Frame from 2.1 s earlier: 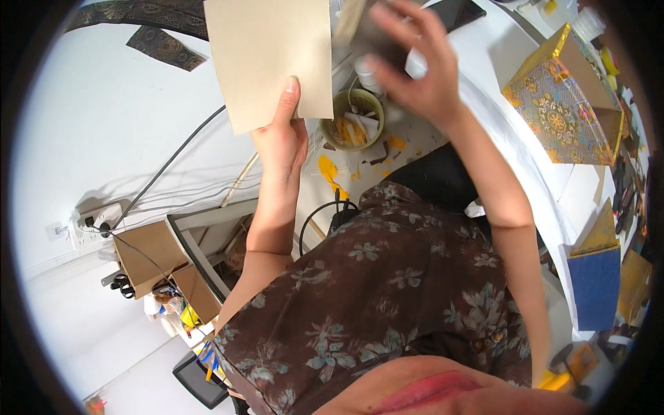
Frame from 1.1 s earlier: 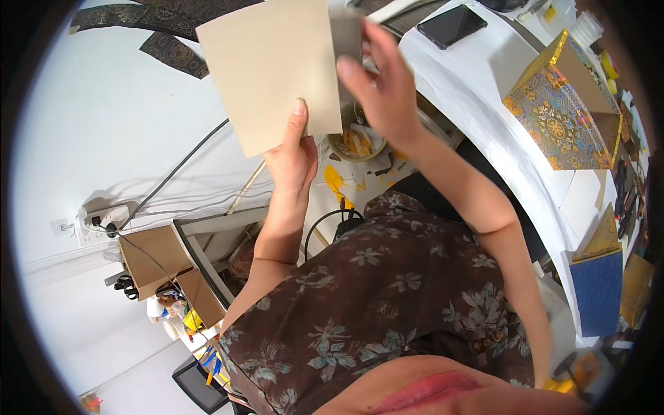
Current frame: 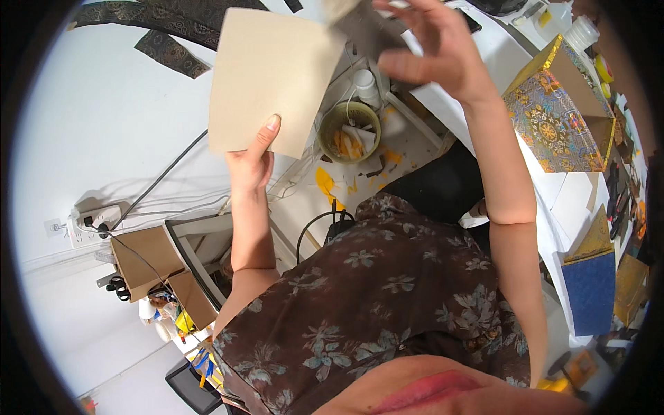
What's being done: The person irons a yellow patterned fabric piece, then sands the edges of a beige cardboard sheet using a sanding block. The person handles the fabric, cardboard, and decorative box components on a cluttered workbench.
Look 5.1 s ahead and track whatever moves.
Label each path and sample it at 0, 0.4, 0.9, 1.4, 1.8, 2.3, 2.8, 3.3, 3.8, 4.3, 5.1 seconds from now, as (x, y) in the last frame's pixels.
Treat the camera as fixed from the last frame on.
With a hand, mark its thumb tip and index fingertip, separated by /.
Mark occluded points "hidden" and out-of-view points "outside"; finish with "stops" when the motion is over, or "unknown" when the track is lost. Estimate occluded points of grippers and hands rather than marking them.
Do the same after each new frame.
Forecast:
beige cardboard sheet with white back: (272, 81) (240, 78) (247, 70) (245, 77) (256, 72) (263, 78) (261, 79) (270, 76) (278, 57) (281, 50) (276, 58)
dark gray sanding block: (368, 29) (331, 92) (370, 57) (361, 60) (362, 68) (383, 37) (389, 24) (371, 40) (377, 67) (392, 56) (371, 43)
left hand: (274, 122)/(248, 91) (281, 92)/(272, 60) (296, 67)/(273, 52) (295, 71)/(274, 55) (305, 73)/(287, 56) (311, 88)/(284, 62) (309, 92)/(282, 64) (314, 86)/(287, 60) (301, 89)/(284, 57) (306, 66)/(281, 48) (305, 86)/(283, 64)
right hand: (373, 67)/outside (336, 111)/(328, 56) (361, 91)/(364, 38) (358, 88)/(369, 38) (359, 96)/(373, 44) (371, 63)/(391, 14) (380, 29)/outside (361, 47)/outside (383, 90)/(373, 31) (389, 78)/(393, 38) (370, 67)/(374, 23)

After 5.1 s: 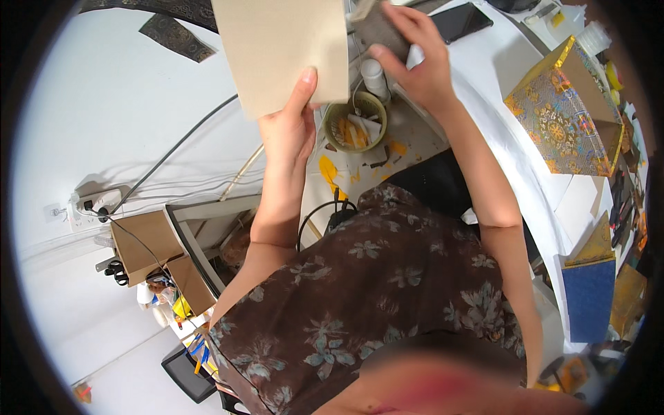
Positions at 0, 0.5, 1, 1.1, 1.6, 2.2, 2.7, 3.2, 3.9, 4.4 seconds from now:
beige cardboard sheet with white back: (282, 44) (279, 55) (273, 39) (285, 45) (293, 42) (303, 27) (269, 37) (272, 49) (265, 53) (261, 55)
dark gray sanding block: (380, 31) (369, 15) (356, 66) (371, 27) (381, 17) (408, 39) (375, 74) (385, 24) (379, 62) (367, 35)
left hand: (311, 72)/(289, 50) (302, 97)/(282, 64) (308, 77)/(272, 50) (317, 86)/(283, 57) (323, 75)/(292, 47) (303, 80)/(278, 48) (304, 48)/(287, 31) (311, 59)/(290, 36) (305, 55)/(284, 36) (299, 50)/(283, 38)
right hand: (377, 56)/(383, 11) (368, 38)/outside (349, 89)/(363, 39) (360, 48)/(376, 5) (371, 8)/outside (426, 83)/outside (371, 118)/(375, 45) (377, 61)/outside (371, 98)/(391, 40) (351, 58)/outside

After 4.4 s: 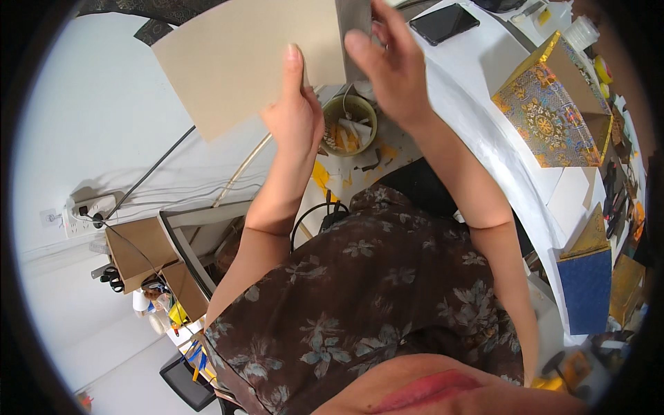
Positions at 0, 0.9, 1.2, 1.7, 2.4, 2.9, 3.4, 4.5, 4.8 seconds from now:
beige cardboard sheet with white back: (254, 57) (277, 52) (279, 44) (282, 58) (361, 100) (546, 200) (548, 197) (567, 190) (567, 190)
dark gray sanding block: (356, 36) (387, 48) (356, 85) (423, 18) (446, 35) (584, 216) (603, 152) (618, 163) (618, 163)
left hand: (290, 53)/(276, 41) (289, 65)/(272, 40) (304, 65)/(286, 44) (297, 83)/(280, 55) (346, 133)/(347, 97) (531, 198)/(543, 172) (545, 186)/(549, 146) (531, 94)/(555, 86) (545, 91)/(558, 76)
right hand: (341, 58)/(360, 0) (407, 58)/(394, 23) (361, 113)/(350, 68) (413, 38)/outside (434, 64)/(455, 15) (570, 212)/(588, 219) (604, 157)/(615, 154) (567, 124)/(576, 102) (562, 123)/(568, 107)

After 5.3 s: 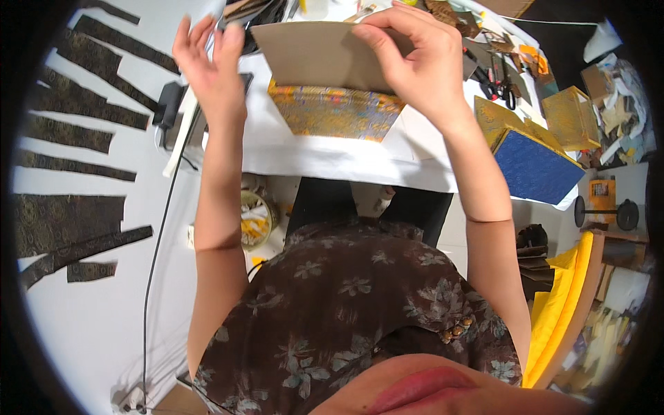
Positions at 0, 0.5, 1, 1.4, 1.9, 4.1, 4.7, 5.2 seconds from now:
dark gray sanding block: (469, 64) (469, 64) (450, 25) (183, 258) (175, 241) (162, 253) (185, 266) (156, 245)
tan cardboard sheet: (327, 56) (199, 48) (154, 190) (156, 263) (149, 273) (133, 282) (129, 287) (145, 271)
left hand: (230, 31)/(189, 21) (220, 81)/(213, 55) (161, 207)/(156, 184) (168, 272)/(159, 251) (165, 276)/(149, 268) (148, 278)/(133, 275) (141, 279)/(128, 275) (166, 279)/(144, 272)
right hand: (366, 27)/(370, 28) (339, 21)/(319, 23) (448, 44)/(465, 27) (200, 246)/(171, 219) (195, 243)/(170, 225) (168, 242)/(158, 233) (195, 264)/(173, 242) (180, 234)/(149, 234)

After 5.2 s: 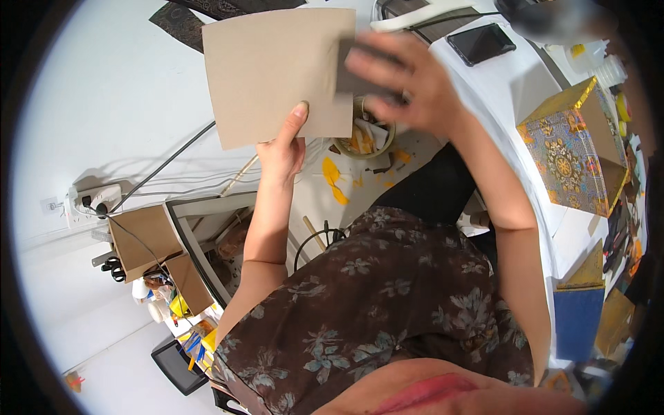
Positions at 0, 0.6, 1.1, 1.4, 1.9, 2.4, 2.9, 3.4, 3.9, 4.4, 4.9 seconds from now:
dark gray sanding block: (368, 68) (378, 60) (348, 56) (337, 49) (336, 54) (348, 81) (370, 66) (337, 77) (369, 61) (363, 61) (391, 84)
tan cardboard sheet: (280, 77) (294, 121) (310, 127) (312, 126) (301, 118) (282, 110) (266, 78) (245, 81) (273, 71) (267, 71) (256, 77)
left hand: (300, 106)/(274, 78) (295, 162)/(285, 136) (307, 166)/(300, 139) (309, 170)/(303, 140) (290, 164)/(282, 138) (272, 147)/(264, 119) (284, 99)/(273, 77) (273, 97)/(263, 74) (303, 101)/(276, 76) (299, 105)/(272, 78) (278, 105)/(256, 83)
right hand: (380, 87)/(363, 51) (372, 90)/(353, 57) (354, 80)/(335, 42) (346, 58)/(332, 22) (350, 70)/(331, 45) (355, 77)/(322, 44) (374, 75)/(364, 36) (349, 96)/(355, 53) (375, 62)/(371, 27) (370, 71)/(371, 34) (385, 115)/(388, 69)

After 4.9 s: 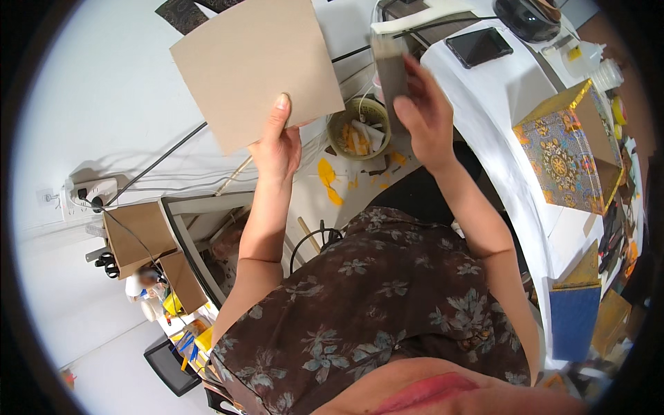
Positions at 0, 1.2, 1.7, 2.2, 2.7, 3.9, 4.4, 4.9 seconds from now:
dark gray sanding block: (392, 81) (365, 87) (362, 56) (367, 25) (362, 34) (393, 31) (387, 30) (356, 53)
tan cardboard sheet: (259, 71) (267, 63) (268, 76) (266, 75) (276, 76) (264, 71) (276, 92) (295, 106)
left hand: (279, 98)/(258, 77) (297, 82)/(285, 62) (291, 101)/(272, 75) (290, 109)/(268, 83) (306, 109)/(279, 80) (294, 108)/(264, 80) (262, 125)/(249, 101) (278, 135)/(266, 110)
right hand: (386, 111)/(390, 67) (369, 116)/(380, 56) (368, 80)/(365, 38) (364, 25)/outside (356, 33)/outside (381, 66)/(384, 12) (389, 53)/outside (369, 70)/(347, 23)

